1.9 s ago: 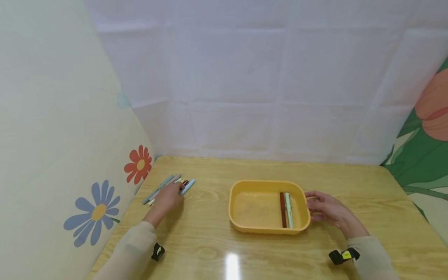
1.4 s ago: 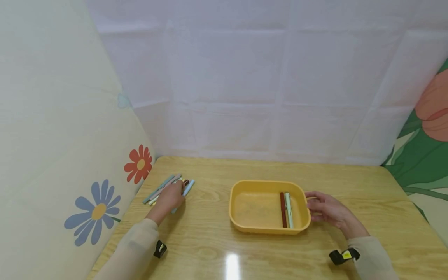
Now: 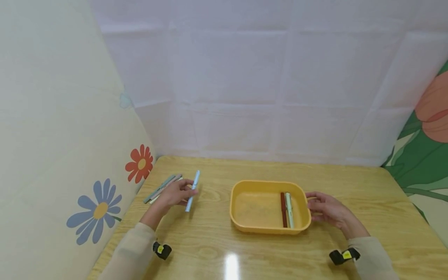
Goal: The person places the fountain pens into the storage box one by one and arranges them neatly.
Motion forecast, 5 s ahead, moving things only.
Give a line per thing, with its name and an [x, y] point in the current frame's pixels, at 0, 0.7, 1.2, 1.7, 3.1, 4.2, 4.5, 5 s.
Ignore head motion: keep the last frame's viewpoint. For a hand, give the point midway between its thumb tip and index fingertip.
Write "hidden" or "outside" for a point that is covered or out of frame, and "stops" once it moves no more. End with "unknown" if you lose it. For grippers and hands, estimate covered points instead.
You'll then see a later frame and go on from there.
light blue fountain pen: [193, 191] [202, 191] [207, 189] [213, 192] [230, 193] [243, 193] [246, 194] [251, 194]
left hand: [183, 186] [192, 186] [196, 182] [203, 185] [219, 187] [231, 189] [234, 190] [238, 190]

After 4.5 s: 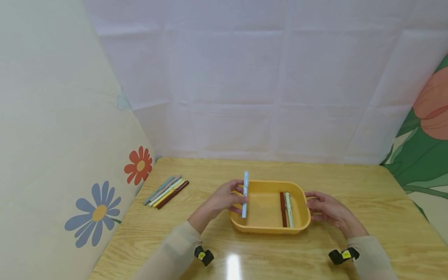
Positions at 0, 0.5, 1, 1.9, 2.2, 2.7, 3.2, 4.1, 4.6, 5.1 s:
light blue fountain pen: [245, 194] [250, 194] [257, 197] [264, 199] [266, 200] [271, 204] [274, 206] [277, 209] stops
left hand: [233, 190] [237, 190] [245, 192] [251, 193] [253, 194] [258, 199] [261, 202] [264, 208] stops

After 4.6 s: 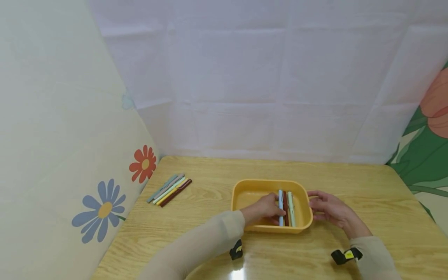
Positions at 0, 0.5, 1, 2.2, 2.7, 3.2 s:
left hand: [269, 208] [267, 208] [266, 205] [243, 192] [230, 186] [216, 184]

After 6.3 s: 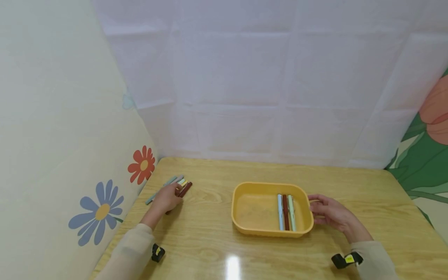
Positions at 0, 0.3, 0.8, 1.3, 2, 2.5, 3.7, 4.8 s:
dark red fountain pen: [180, 195] [180, 197] [181, 196] [183, 197] [190, 198] [197, 197] [215, 199] [231, 197]
left hand: [169, 193] [170, 194] [169, 192] [171, 191] [178, 191] [184, 190] [201, 189] [217, 187]

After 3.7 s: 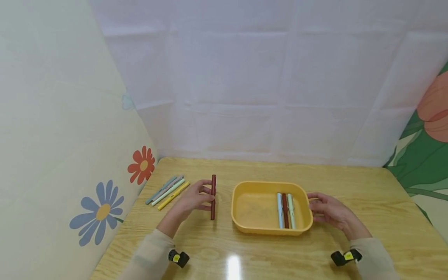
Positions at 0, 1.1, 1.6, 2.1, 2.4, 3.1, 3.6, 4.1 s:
dark red fountain pen: [214, 198] [230, 196] [237, 196] [247, 198] [256, 200] [266, 205] [269, 208] [270, 209]
left hand: [200, 188] [216, 186] [223, 187] [233, 188] [242, 190] [253, 198] [255, 203] [257, 206]

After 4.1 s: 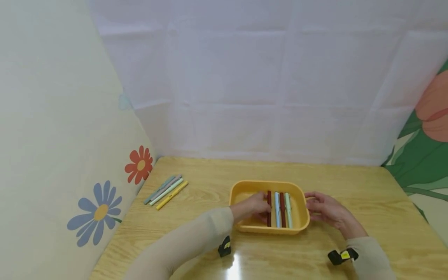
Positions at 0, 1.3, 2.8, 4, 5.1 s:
left hand: [256, 205] [257, 209] [247, 192] [209, 182] [171, 184]

